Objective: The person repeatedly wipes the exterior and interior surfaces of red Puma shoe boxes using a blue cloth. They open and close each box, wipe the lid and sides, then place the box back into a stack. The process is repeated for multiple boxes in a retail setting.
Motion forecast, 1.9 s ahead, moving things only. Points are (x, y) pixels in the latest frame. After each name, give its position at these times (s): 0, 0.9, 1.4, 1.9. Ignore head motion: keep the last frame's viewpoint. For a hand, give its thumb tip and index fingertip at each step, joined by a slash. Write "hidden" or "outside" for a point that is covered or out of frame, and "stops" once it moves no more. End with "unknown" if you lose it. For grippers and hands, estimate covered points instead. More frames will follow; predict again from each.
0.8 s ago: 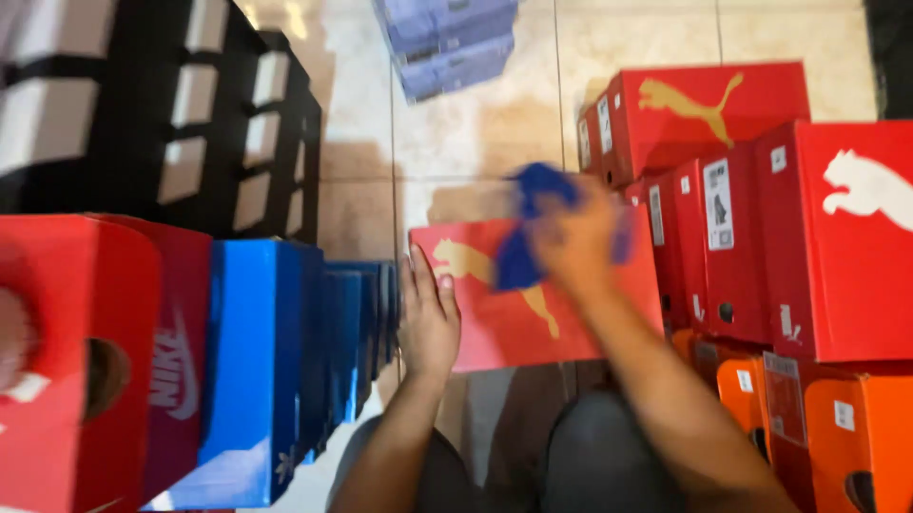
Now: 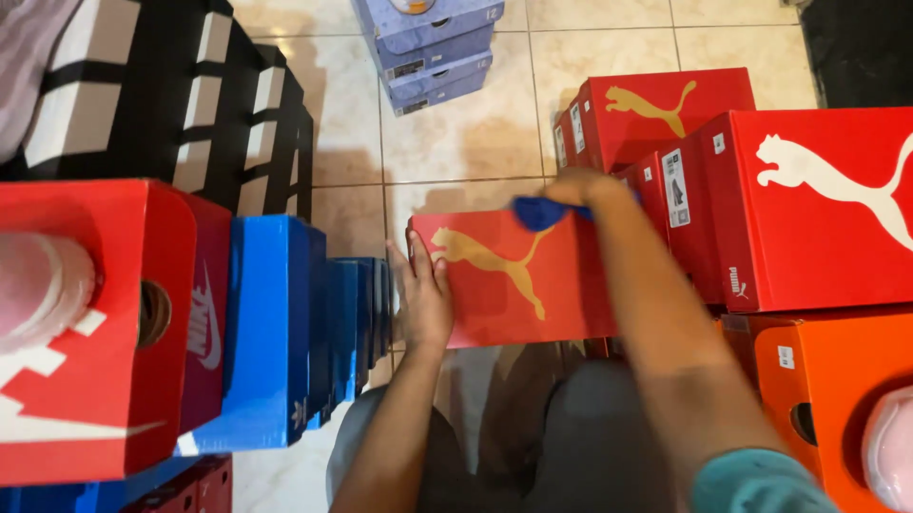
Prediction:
blue cloth: (542, 212) (484, 300) (490, 299) (490, 294)
left hand: (441, 263)/(415, 234) (419, 254)/(415, 224) (418, 250)/(421, 234) (434, 243)/(419, 215)
right hand: (531, 196)/(551, 200) (470, 317)/(463, 281) (477, 315)/(476, 275) (469, 308)/(474, 261)

